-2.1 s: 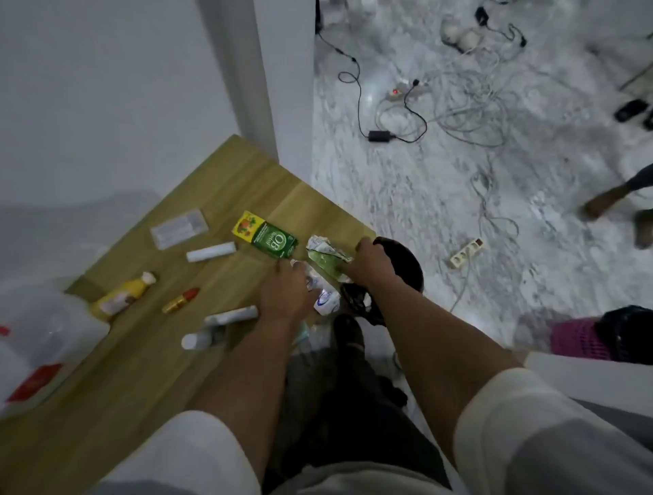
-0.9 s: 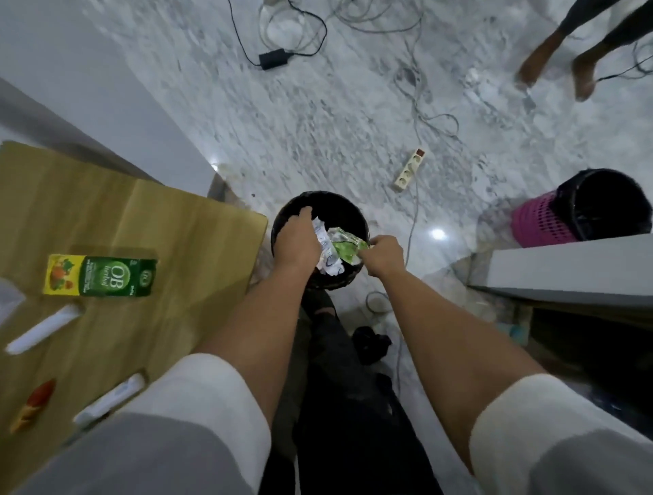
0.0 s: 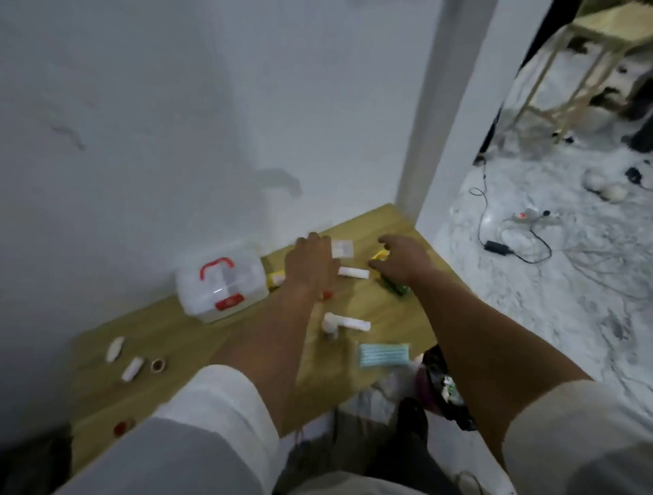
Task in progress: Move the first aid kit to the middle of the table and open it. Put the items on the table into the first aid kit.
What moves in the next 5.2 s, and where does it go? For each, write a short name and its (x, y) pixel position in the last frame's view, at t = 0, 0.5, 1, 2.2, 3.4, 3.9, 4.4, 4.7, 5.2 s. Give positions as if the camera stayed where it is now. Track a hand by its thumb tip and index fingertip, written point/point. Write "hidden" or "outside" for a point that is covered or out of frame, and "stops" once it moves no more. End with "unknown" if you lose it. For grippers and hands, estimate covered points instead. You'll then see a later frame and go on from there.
white first aid kit with red handle: (221, 285) (227, 278) (235, 310) (245, 340) (253, 342) (250, 335) (252, 334) stops
green and yellow medicine box: (391, 274) (391, 274) (391, 274) (391, 274) (391, 274) (384, 271) (332, 261) (282, 326) (274, 336)
left hand: (337, 260)/(328, 248) (195, 290)/(175, 289) (203, 339)/(177, 332) (229, 392)/(197, 369) (249, 403)/(199, 377) (248, 388)/(200, 369) (250, 391)/(209, 360) stops
right hand: (368, 263)/(380, 241) (231, 279)/(253, 255) (244, 334)/(265, 321) (267, 392)/(263, 378) (250, 299)/(274, 280) (382, 290)/(395, 282) (349, 284)/(349, 259) (300, 336)/(288, 312) (287, 341)/(274, 322)

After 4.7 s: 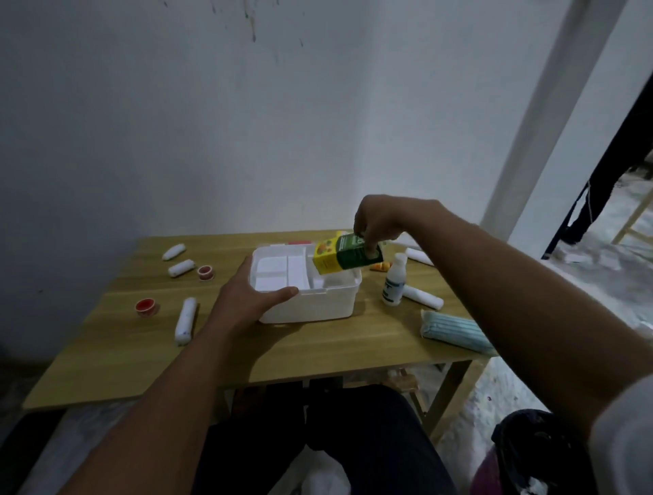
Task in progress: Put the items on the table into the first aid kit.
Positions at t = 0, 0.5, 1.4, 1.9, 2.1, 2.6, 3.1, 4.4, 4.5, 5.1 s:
white first aid kit with red handle: (305, 283) (306, 283) (304, 283) (306, 284) (307, 279) (310, 270) (311, 273) (310, 277) stops
green and yellow medicine box: (347, 253) (333, 264) (315, 277) stops
small clear plastic case: (406, 241) (406, 241) (406, 241) (406, 241) (406, 241) (399, 233) (382, 209) (328, 261) stops
right hand: (369, 255)/(359, 235) (350, 263)/(340, 244) (317, 284)/(317, 262) (405, 238)/(400, 236) (413, 234)/(407, 234) (412, 250)/(412, 231) (394, 226)/(396, 204) (325, 260)/(330, 246) (346, 242)/(349, 235) (442, 346)/(442, 311)

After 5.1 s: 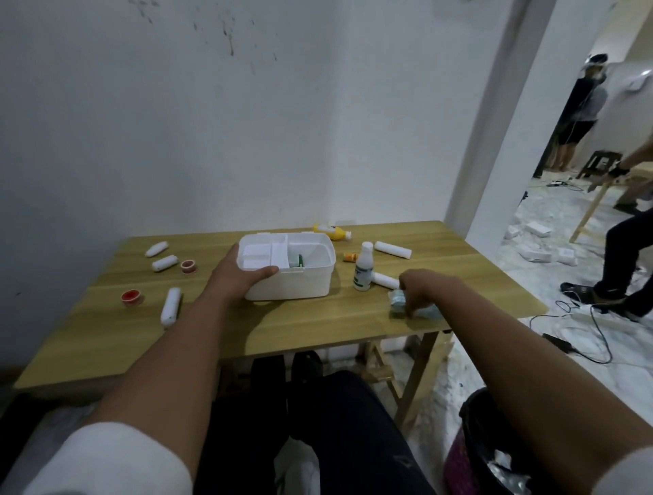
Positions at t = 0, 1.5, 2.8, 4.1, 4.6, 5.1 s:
pack of blue face masks: (413, 305) (308, 263) hidden hidden hidden hidden
white bottle with green label: (363, 266) (363, 266) (307, 241) (309, 229) stops
yellow bottle with white cap: (332, 233) (332, 233) hidden (324, 208) (318, 241) (319, 242)
left hand: (278, 268)/(251, 245) (278, 266)/(253, 236) (279, 265)/(255, 233) stops
right hand: (405, 320)/(405, 292) (300, 264)/(300, 263) (305, 241)/(306, 230) (324, 195)/(326, 188) (310, 238)/(317, 233) (360, 266)/(358, 260)

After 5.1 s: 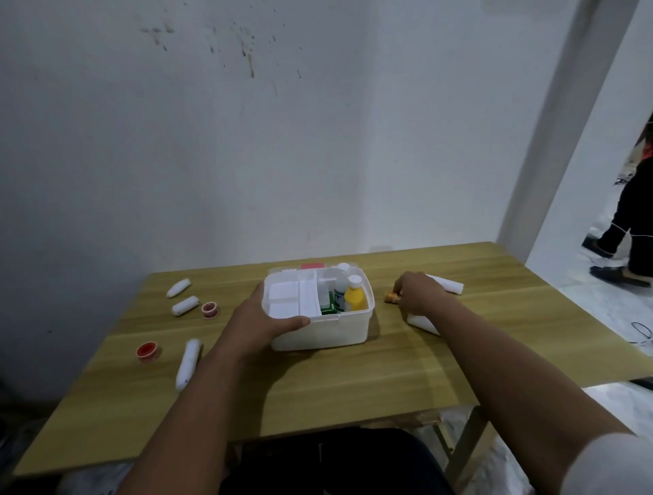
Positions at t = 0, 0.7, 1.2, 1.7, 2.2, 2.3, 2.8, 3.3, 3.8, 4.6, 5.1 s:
small orange bottle with red cap: (394, 298) (341, 303) stops
long white bandage roll: (445, 284) (445, 284) (445, 284) (439, 283) (433, 282) (432, 282) (441, 301) (373, 249) (370, 276) (362, 281) (360, 287)
long white bandage roll: (422, 324) (422, 324) (422, 324) (422, 324) (437, 307) (435, 301) (436, 309) (365, 258) (359, 280) (352, 282) (350, 288)
right hand: (402, 306)/(399, 298) (339, 289)/(336, 285) (341, 297)/(338, 298) (380, 269)/(379, 268) (417, 300)/(431, 294) (421, 300)/(429, 289) (426, 311)/(442, 303) (359, 252)/(373, 233) (350, 278)/(375, 261) (348, 287)/(358, 263) (344, 298)/(349, 295)

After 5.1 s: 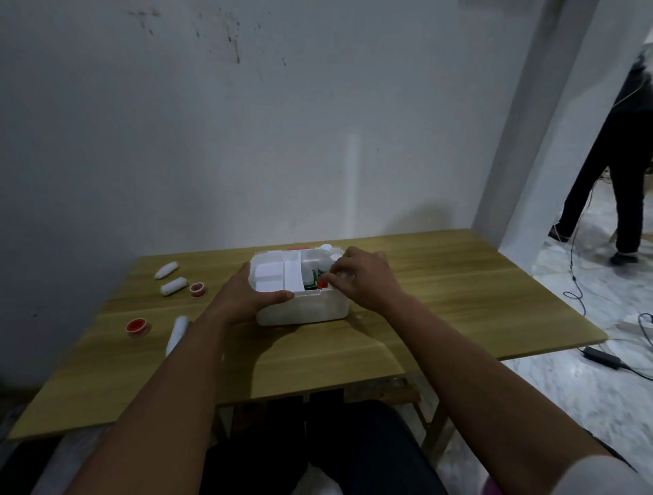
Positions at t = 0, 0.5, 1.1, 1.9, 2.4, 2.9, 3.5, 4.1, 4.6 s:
short white bandage roll: (166, 269) (166, 269) (166, 267) (191, 254) (270, 256) (265, 258) stops
short white bandage roll: (173, 286) (173, 286) (173, 283) (188, 259) (270, 262) (265, 265) stops
red tape roll: (137, 327) (137, 327) (137, 327) (137, 327) (137, 327) hidden hidden hidden (124, 347)
left hand: (292, 292)/(268, 258) (292, 292)/(266, 258) (183, 279)/(170, 265) (201, 260)/(191, 257) (270, 262)/(261, 263) (169, 299)/(163, 292) (182, 306)/(179, 310) (167, 318)/(168, 316) (157, 304)/(150, 309)
right hand: (326, 275)/(331, 273) (329, 256)/(338, 244) (320, 295)/(334, 244) (318, 286)/(322, 245) (312, 288)/(323, 244) (315, 286)/(320, 246) stops

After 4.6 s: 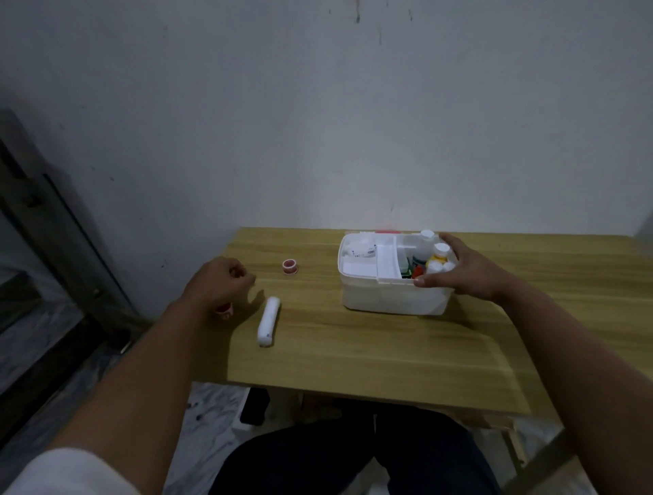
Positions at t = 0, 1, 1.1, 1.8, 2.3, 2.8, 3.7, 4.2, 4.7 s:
red tape roll: (223, 310) hidden hidden hidden hidden (352, 274) stops
small red and white tape roll: (290, 265) (295, 262) (295, 261) (348, 238) (357, 254) (366, 269) stops
long white bandage roll: (268, 320) (268, 320) hidden hidden hidden hidden (379, 247) (387, 267) (387, 267)
left hand: (254, 275)/(247, 279) (301, 268)/(282, 251) (305, 262)/(289, 257) (358, 237)/(349, 234) (374, 267)/(359, 253) (351, 249)/(344, 250) (384, 242)/(370, 232) (365, 214)/(349, 223) (360, 190)/(351, 231)
right hand: (419, 284)/(430, 238) (417, 286)/(433, 236) (416, 286)/(435, 235) (419, 283)/(430, 239) (418, 282)/(431, 238) (418, 283)/(429, 240) (417, 286)/(431, 243) (431, 233)/(442, 240) (452, 200)/(440, 240)

